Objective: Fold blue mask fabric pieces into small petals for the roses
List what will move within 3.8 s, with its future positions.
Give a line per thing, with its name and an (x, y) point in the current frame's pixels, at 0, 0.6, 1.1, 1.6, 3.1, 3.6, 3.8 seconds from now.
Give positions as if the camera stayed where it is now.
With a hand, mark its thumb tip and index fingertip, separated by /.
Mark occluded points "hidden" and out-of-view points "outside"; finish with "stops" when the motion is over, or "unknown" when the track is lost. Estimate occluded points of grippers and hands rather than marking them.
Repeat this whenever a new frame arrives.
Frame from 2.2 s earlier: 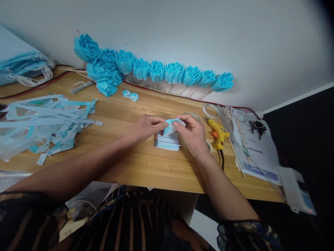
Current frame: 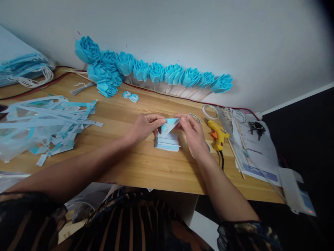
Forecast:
small blue and white mask fabric piece: (169, 125) (168, 124) (168, 124) (170, 124) (171, 118) stops
right hand: (179, 118)/(175, 122) (171, 124)/(172, 127) (170, 124)/(174, 127) (173, 124)/(178, 109) (172, 123)/(175, 120) (170, 124)/(172, 112) (170, 123)/(171, 114)

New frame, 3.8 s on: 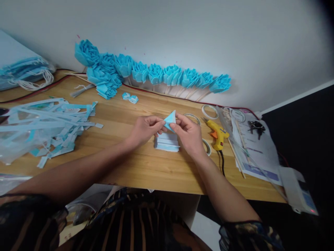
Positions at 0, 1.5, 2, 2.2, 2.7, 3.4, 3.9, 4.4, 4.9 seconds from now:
small blue and white mask fabric piece: (170, 120) (169, 122) (170, 120) (170, 122) (170, 121) (164, 117) (168, 123) (164, 116) (171, 115)
left hand: (167, 122)/(166, 128) (170, 123)/(163, 125) (167, 123)/(162, 125) (169, 122)/(164, 126) (170, 121)/(165, 125) (166, 118)/(160, 122) (170, 126)/(162, 129) (165, 115)/(159, 121) (172, 117)/(167, 122)
right hand: (170, 124)/(170, 115) (168, 125)/(167, 122) (167, 125)/(167, 123) (169, 124)/(171, 126) (169, 123)/(174, 129) (174, 123)/(173, 112) (169, 126)/(169, 112) (175, 123)/(173, 109) (172, 123)/(169, 124)

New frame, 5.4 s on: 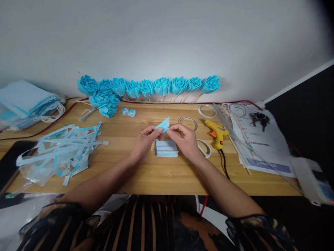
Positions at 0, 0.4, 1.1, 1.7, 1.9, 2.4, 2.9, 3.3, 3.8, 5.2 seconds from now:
small blue and white mask fabric piece: (164, 125) (165, 127) (164, 129) (166, 135) (165, 134) (164, 134) (164, 133) stops
left hand: (163, 129)/(161, 134) (164, 131)/(162, 135) (166, 133)/(163, 138) (170, 137)/(165, 142) (169, 137)/(164, 141) (169, 135)/(164, 138) (168, 133)/(164, 139) (166, 131)/(164, 137) (169, 133)/(164, 139) (167, 134)/(163, 136)
right hand: (167, 131)/(168, 133) (167, 131)/(169, 131) (167, 133)/(165, 131) (167, 133)/(167, 134) (167, 133)/(165, 134) (170, 133)/(161, 133) (173, 130)/(164, 126) (172, 128)/(171, 131) (169, 131)/(170, 134) (169, 133)/(165, 123)

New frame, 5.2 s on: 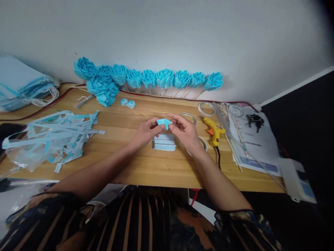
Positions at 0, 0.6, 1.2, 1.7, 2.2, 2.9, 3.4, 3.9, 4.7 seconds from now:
right hand: (169, 125)/(166, 116) (168, 124)/(168, 128) (183, 121)/(181, 119) (179, 123)/(177, 121) (179, 121)/(177, 122) (185, 116)/(183, 117) (177, 127)/(172, 127) (175, 129)/(168, 127) (171, 132)/(163, 129)

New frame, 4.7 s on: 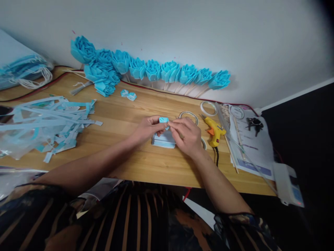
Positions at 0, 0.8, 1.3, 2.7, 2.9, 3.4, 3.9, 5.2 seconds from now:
small blue and white mask fabric piece: (164, 121) (170, 124) (168, 118) (172, 122) (172, 122) (171, 121) (171, 123) (170, 124)
left hand: (171, 125)/(164, 128) (168, 123)/(162, 131) (167, 119)/(163, 126) (169, 119)/(167, 124) (170, 122)/(166, 127) (167, 115)/(164, 129) (170, 121)/(165, 130) (169, 122)/(165, 130)
right hand: (173, 128)/(165, 125) (177, 124)/(174, 113) (183, 121)/(182, 116) (173, 127)/(175, 108) (173, 127)/(175, 108) (173, 127)/(175, 108) (172, 127)/(175, 107) (173, 126)/(172, 110)

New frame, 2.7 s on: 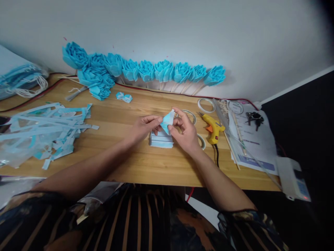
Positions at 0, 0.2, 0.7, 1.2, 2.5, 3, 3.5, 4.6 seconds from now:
left hand: (164, 119)/(163, 124) (165, 122)/(162, 127) (161, 115)/(161, 129) (165, 120)/(161, 131) (165, 122)/(161, 130) (161, 114)/(161, 127) (167, 126)/(161, 130) (166, 121)/(162, 130)

